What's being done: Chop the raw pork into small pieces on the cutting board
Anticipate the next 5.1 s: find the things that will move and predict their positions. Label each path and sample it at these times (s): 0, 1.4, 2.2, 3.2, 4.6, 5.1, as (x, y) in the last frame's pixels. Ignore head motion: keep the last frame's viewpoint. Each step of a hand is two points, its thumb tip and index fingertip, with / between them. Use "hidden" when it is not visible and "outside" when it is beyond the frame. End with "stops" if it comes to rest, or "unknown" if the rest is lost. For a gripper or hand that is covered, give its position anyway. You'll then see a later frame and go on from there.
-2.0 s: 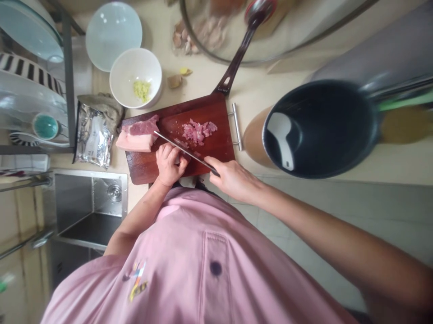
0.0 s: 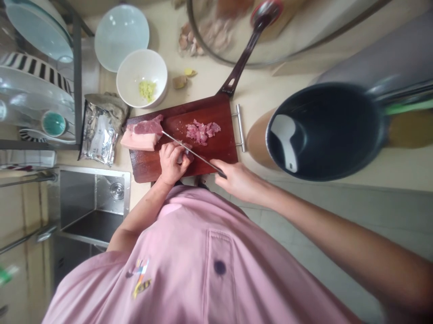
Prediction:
steel cleaver with dark handle: (191, 151) (208, 140) (192, 147) (201, 153) (200, 151) (199, 164)
small fatty pork chunk: (184, 151) (175, 150) (159, 157) (157, 158) (181, 152) (179, 156)
left hand: (185, 156)/(185, 152) (182, 160)/(185, 150) (188, 152)/(186, 155) (185, 153)/(187, 150) (185, 158)/(177, 144) (183, 157)/(184, 153)
right hand: (217, 175)/(208, 166) (225, 171)/(217, 160) (214, 173)/(209, 161) (222, 182)/(217, 168) (218, 180)/(211, 171) (229, 191)/(219, 178)

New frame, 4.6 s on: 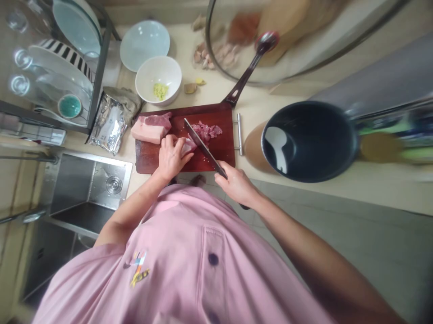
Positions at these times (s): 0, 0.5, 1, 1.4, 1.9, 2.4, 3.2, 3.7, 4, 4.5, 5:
steel cleaver with dark handle: (203, 147) (201, 159) (202, 158) (199, 156) (195, 148) (198, 142) (199, 154) (190, 142) (192, 150) (197, 155) (195, 150)
left hand: (188, 153)/(183, 139) (186, 153)/(188, 149) (187, 152)/(187, 151) (188, 153)/(189, 151) (186, 151)/(191, 147) (185, 151)/(188, 147) stops
right hand: (217, 174)/(212, 167) (227, 185)/(218, 174) (230, 187)/(220, 176) (223, 182)/(215, 171) (215, 173)/(210, 164) (214, 169)/(208, 160) (218, 176)/(210, 167) (210, 169)/(204, 164) (211, 172)/(206, 164) (222, 183)/(213, 171) (214, 174)/(206, 167)

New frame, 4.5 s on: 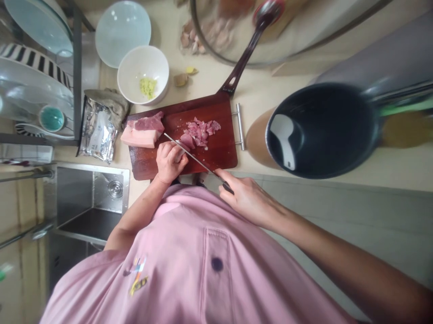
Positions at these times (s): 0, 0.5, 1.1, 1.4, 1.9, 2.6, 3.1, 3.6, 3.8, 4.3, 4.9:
steel cleaver with dark handle: (194, 157) (191, 153) (181, 145) (183, 147) (194, 148) (187, 151) (183, 148) (191, 153) (185, 148) (189, 151) (193, 136)
small fatty pork chunk: (181, 154) (181, 153) (179, 152) (178, 151) (178, 152) (178, 156) (177, 156) (178, 155) (178, 156) (179, 159) (137, 162)
left hand: (185, 154)/(182, 150) (183, 153)/(183, 151) (183, 154)/(183, 150) (183, 154)/(183, 150) (183, 157)/(180, 151) (184, 156)/(181, 153) (184, 155)/(181, 152) (184, 155)/(182, 153) (185, 155)/(182, 153) (185, 159)/(182, 153) (153, 164)/(148, 157)
right hand: (223, 187)/(213, 174) (214, 178)/(205, 169) (207, 173)/(199, 167) (207, 175)/(200, 166) (214, 176)/(206, 165) (209, 177)/(200, 170) (208, 176)/(200, 171) (207, 176)/(199, 171) (205, 174)/(198, 169) (211, 175)/(205, 171) (208, 169)/(220, 165)

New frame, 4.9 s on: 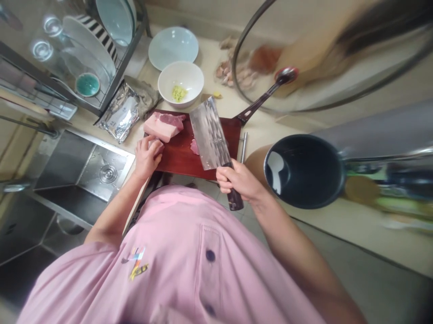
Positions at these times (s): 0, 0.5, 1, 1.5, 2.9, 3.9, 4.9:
steel cleaver with dark handle: (211, 137) (201, 163) (193, 167) (223, 162) hidden (204, 158) (202, 153)
left hand: (160, 154)/(160, 145) (185, 138)/(185, 132) (189, 150)/(190, 152) (198, 148)/(206, 142) (193, 158)/(196, 146) (194, 150)/(196, 147) (194, 149)/(193, 149)
right hand: (215, 168)/(225, 169) (218, 182)/(212, 169) (212, 187)/(206, 171) (246, 196)/(238, 180) unknown

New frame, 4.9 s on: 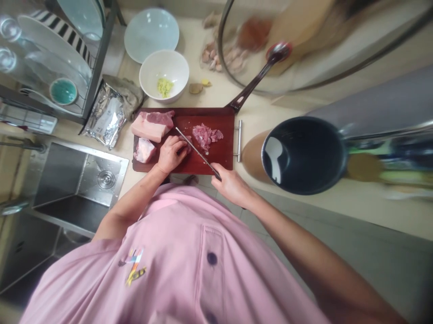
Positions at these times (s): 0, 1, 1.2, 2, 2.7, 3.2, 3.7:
left hand: (188, 147)/(187, 146) (186, 148)/(186, 146) (182, 146)/(183, 145) (184, 148)/(184, 147) (185, 148)/(184, 147) (180, 151)/(181, 149) (182, 151)/(183, 150)
right hand: (209, 172)/(204, 164) (212, 172)/(207, 162) (212, 180)/(207, 167) (205, 173)/(199, 165) (208, 175)/(202, 166) (212, 180)/(207, 168) (213, 185)/(207, 179)

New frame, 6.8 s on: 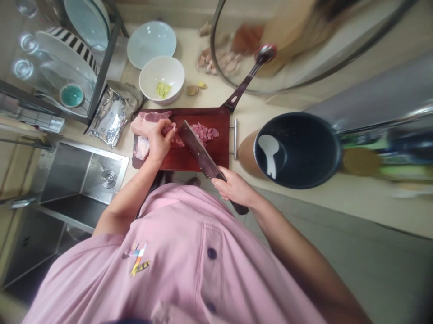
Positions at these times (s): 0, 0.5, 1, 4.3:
steel cleaver with dark handle: (200, 151) (204, 148) (202, 150) (215, 147)
lean pork slices: (177, 138) (185, 141) (183, 143) hidden
left hand: (177, 128)/(172, 125) (181, 142)/(180, 141) (179, 140)/(179, 136) unknown
right hand: (212, 180)/(213, 178) (213, 173)/(213, 173) (213, 176)/(210, 173) (219, 175)/(217, 166)

